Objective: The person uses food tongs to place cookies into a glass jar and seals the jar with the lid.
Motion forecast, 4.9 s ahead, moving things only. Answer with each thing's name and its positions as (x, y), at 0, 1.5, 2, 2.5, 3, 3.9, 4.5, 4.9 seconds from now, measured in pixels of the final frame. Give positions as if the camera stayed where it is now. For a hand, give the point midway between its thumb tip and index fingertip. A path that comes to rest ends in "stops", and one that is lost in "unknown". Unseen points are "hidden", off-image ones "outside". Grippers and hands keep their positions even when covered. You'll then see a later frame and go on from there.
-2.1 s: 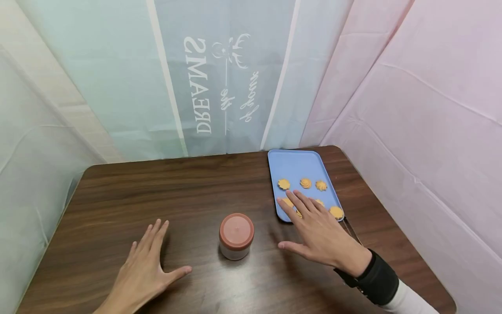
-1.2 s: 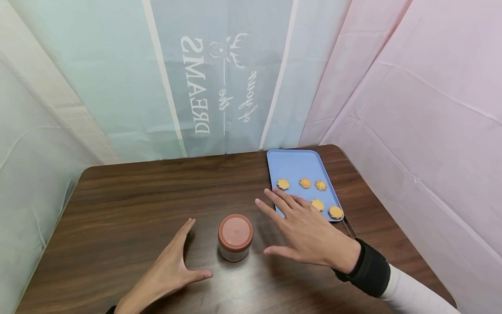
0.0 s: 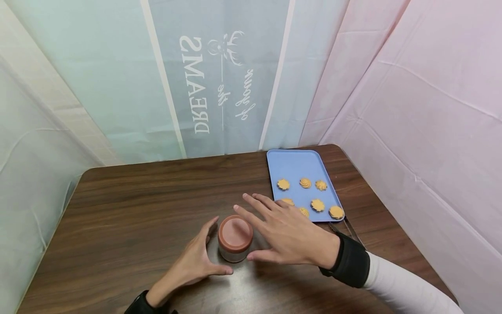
left hand: (228, 245) (235, 240) (239, 239) (239, 239) (240, 237) (240, 237) (242, 239) (243, 240)
right hand: (244, 234) (226, 238) (221, 242) (218, 245) (222, 244) (224, 248) (224, 250) (227, 252)

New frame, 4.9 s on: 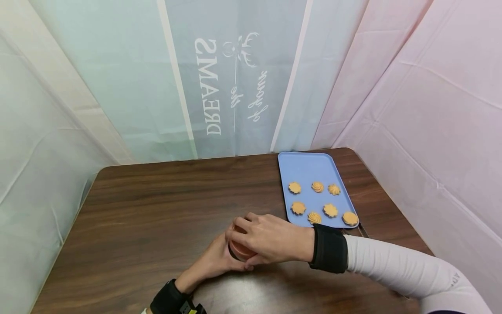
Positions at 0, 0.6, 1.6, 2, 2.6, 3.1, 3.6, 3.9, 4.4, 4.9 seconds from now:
right hand: (238, 256) (244, 262) (243, 263) (234, 242) (235, 251) (237, 251) (238, 254) (238, 255) (239, 257) (242, 260)

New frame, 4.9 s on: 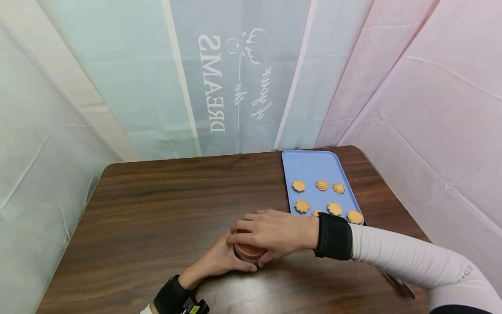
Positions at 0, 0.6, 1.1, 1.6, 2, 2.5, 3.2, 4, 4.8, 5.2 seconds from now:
round reddish-brown jar lid: (249, 240) (250, 239) (249, 239) (248, 239) (248, 238) (249, 238) (250, 239) (250, 238) (259, 234) (270, 232)
right hand: (245, 258) (248, 258) (236, 250) (240, 248) (244, 250) (248, 255) (252, 255) (253, 255) (260, 249) (272, 248)

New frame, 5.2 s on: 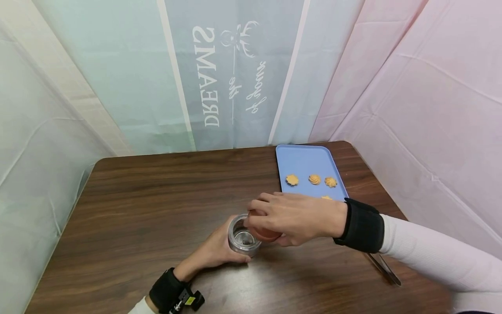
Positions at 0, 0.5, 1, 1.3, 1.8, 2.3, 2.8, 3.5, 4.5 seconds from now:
round reddish-brown jar lid: (264, 224) (277, 224) (286, 229) (286, 234) (284, 241) (283, 245) stops
right hand: (266, 239) (278, 237) (285, 241) (286, 246) (285, 253) (281, 257) (282, 257) (281, 260) (281, 255)

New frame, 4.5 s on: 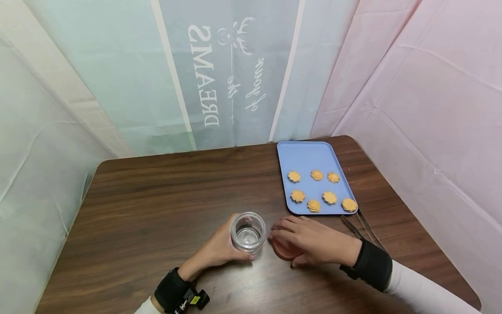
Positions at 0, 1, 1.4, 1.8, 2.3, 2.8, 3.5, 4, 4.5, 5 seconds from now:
metal food tongs: (364, 233) (364, 233) (364, 233) (364, 233) (364, 233) (364, 233) (364, 233) (366, 240) (369, 243) (371, 246)
right hand: (284, 253) (327, 215) (343, 215) (357, 219) (369, 228) (375, 235) (376, 240) (378, 243) (381, 245) (382, 247)

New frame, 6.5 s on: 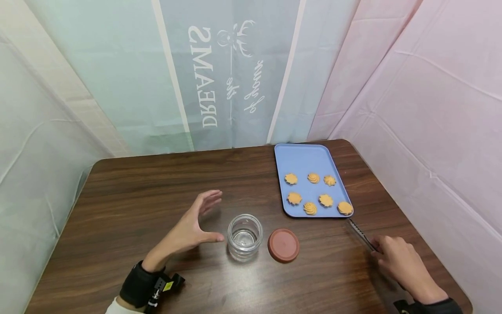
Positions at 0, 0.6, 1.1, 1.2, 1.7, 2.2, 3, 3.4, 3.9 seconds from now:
metal food tongs: (376, 251) (378, 242) (376, 231) (375, 229) (360, 221) (343, 216) (315, 211) (300, 209) (281, 213)
left hand: (225, 216) (214, 204) (205, 199) (204, 198) (201, 196) (199, 195) (199, 195) (203, 197) (208, 199)
right hand: (382, 256) (382, 247) (380, 234) (378, 232) (362, 221) (342, 216) (313, 211) (297, 211) (278, 214)

